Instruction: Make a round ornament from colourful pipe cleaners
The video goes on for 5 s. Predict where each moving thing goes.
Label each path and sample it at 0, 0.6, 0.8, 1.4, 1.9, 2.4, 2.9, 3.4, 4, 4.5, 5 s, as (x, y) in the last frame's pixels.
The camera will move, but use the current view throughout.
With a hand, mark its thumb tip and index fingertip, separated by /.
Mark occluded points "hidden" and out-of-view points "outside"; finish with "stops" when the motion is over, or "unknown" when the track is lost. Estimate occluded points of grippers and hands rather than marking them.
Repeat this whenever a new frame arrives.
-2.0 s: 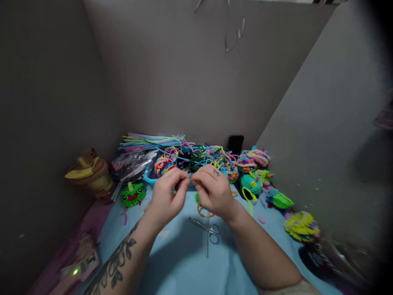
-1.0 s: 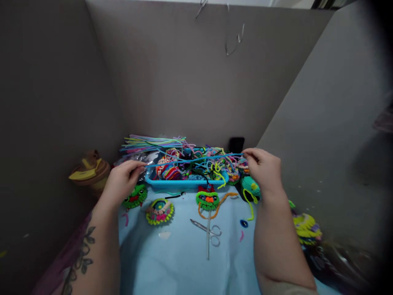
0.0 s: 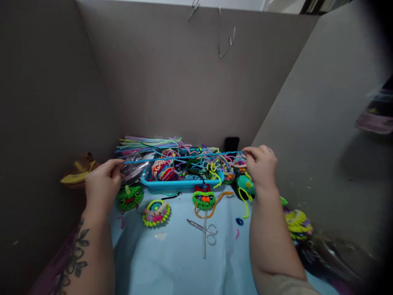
blue pipe cleaner: (183, 157) (182, 180) (170, 171) (160, 165) (182, 177) (188, 175) (189, 177) (186, 183) (190, 181) stops
thin translucent white stick: (204, 235) (204, 235) (204, 235) (200, 229) (185, 178) (189, 178) (188, 178) (184, 182) (190, 182) (193, 181) (195, 181)
left hand: (120, 166)/(123, 162) (178, 182)/(182, 176) (165, 176)/(169, 173) (157, 173)/(162, 170) (180, 181)/(185, 176) (185, 182)/(189, 180) (190, 182)/(190, 183) (181, 182)/(186, 184) (184, 183)/(189, 184) (190, 183)/(191, 185) (191, 181)/(191, 186)
right hand: (246, 152)/(241, 152) (186, 181)/(181, 180) (196, 184)/(192, 186) (200, 224)/(197, 227) (191, 183)/(183, 178) (193, 180)/(187, 176) (196, 186)/(185, 180) (190, 185)/(187, 182) (192, 183)/(192, 185) (196, 184)/(190, 181) (196, 192)/(187, 187)

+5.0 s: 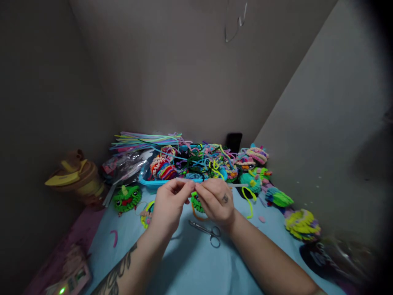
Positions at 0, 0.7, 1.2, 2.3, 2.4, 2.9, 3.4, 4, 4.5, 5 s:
blue pipe cleaner: (195, 184) (192, 187) (197, 192) (200, 188) (201, 185) (199, 183) (200, 182) (196, 183) (195, 190) (200, 194)
thin translucent white stick: (200, 182) (190, 186) (192, 191) (195, 187) (196, 184) (195, 182) (195, 182) (191, 182) (190, 188) (193, 191)
left hand: (195, 182)/(194, 186) (187, 186)/(193, 187) (191, 190)/(200, 191) (194, 190)/(198, 191) (194, 189)/(197, 190) (194, 189)/(198, 191) (197, 188)/(196, 194) (192, 186)/(193, 189) (190, 188)/(198, 190) (194, 192)/(201, 191)
right hand: (200, 194)/(191, 189) (196, 188)/(193, 187) (194, 195)/(198, 196) (199, 192)/(203, 192) (201, 189)/(205, 191) (205, 185)/(202, 188) (203, 187)/(200, 192) (200, 191)/(195, 192) (198, 192)/(191, 189) (201, 195)/(199, 198)

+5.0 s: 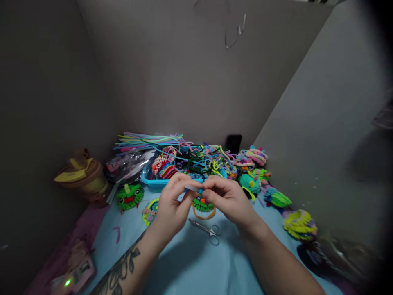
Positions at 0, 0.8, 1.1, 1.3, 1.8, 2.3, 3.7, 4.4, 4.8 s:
blue pipe cleaner: (200, 192) (202, 182) (201, 182) (200, 182) (196, 184) (197, 188) (199, 183) (181, 181) (183, 172)
thin translucent white stick: (194, 188) (197, 181) (196, 180) (195, 181) (190, 183) (191, 188) (192, 182) (192, 180) (197, 176)
left hand: (195, 189)/(202, 188) (196, 187)/(199, 187) (197, 186)/(199, 187) (198, 187)/(198, 188) (193, 185)/(195, 185) (191, 188)/(198, 190) (199, 189)/(197, 189) (180, 176)/(180, 174) (183, 175)/(172, 164)
right hand: (201, 192)/(199, 195) (207, 184)/(204, 186) (207, 185)/(203, 184) (205, 187)/(202, 186) (201, 190)/(197, 187) (198, 190)/(194, 193) (205, 185)/(204, 189) (206, 184)/(201, 186) (210, 181)/(205, 182)

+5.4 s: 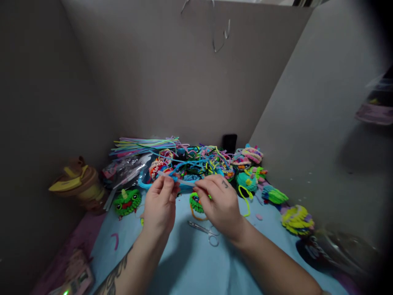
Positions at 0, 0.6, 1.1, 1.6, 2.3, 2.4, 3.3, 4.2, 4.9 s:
blue pipe cleaner: (175, 176) (183, 180) (188, 182) (193, 188) (194, 186) (194, 186) (193, 189) (195, 182) (193, 185)
thin translucent white stick: (187, 183) (178, 183) (179, 180) (185, 180) (184, 184) (184, 184) (185, 187) (186, 181) (183, 185)
left hand: (172, 176)/(173, 179) (180, 184)/(180, 186) (185, 184)/(185, 179) (187, 190)/(189, 187) (192, 191)/(192, 194) (192, 190)/(192, 193) (188, 189)/(192, 186) (192, 189)/(192, 191) (191, 186)/(189, 192)

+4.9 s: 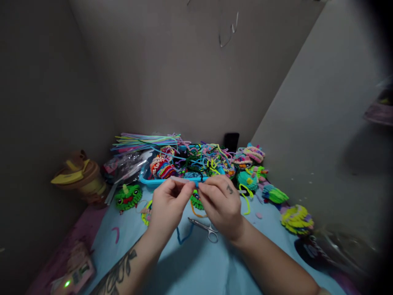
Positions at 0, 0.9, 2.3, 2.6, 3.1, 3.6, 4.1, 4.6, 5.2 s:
left hand: (193, 182)/(191, 188) (192, 186)/(196, 184) (189, 185)/(193, 184) (188, 184)/(191, 183) (191, 184)/(185, 178) (192, 185)/(189, 180) (194, 186)/(191, 183) (191, 184)/(190, 184) (188, 183)/(190, 181)
right hand: (201, 190)/(195, 190) (206, 180)/(201, 181) (198, 187)/(195, 192) (200, 184)/(197, 190) (201, 184)/(199, 188) (202, 183)/(200, 186) (204, 184)/(200, 184) (196, 188)/(198, 184) (202, 179)/(199, 188)

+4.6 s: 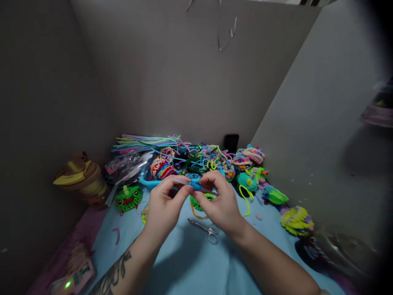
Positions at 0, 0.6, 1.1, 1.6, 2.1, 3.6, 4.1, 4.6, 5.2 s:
left hand: (191, 185)/(191, 185) (188, 184)/(191, 182) (192, 184)/(193, 185) (196, 190)/(191, 189) (186, 186)/(190, 187) (198, 192)/(193, 191) (196, 192)/(195, 191) (192, 189)/(193, 187) (193, 188)/(194, 189)
right hand: (197, 189)/(198, 185) (202, 181)/(199, 189) (201, 183)/(200, 184) (202, 188)/(201, 188) (197, 188)/(197, 189) (205, 191)/(200, 194) (204, 193)/(199, 196) (197, 190)/(192, 194) (203, 182)/(201, 183)

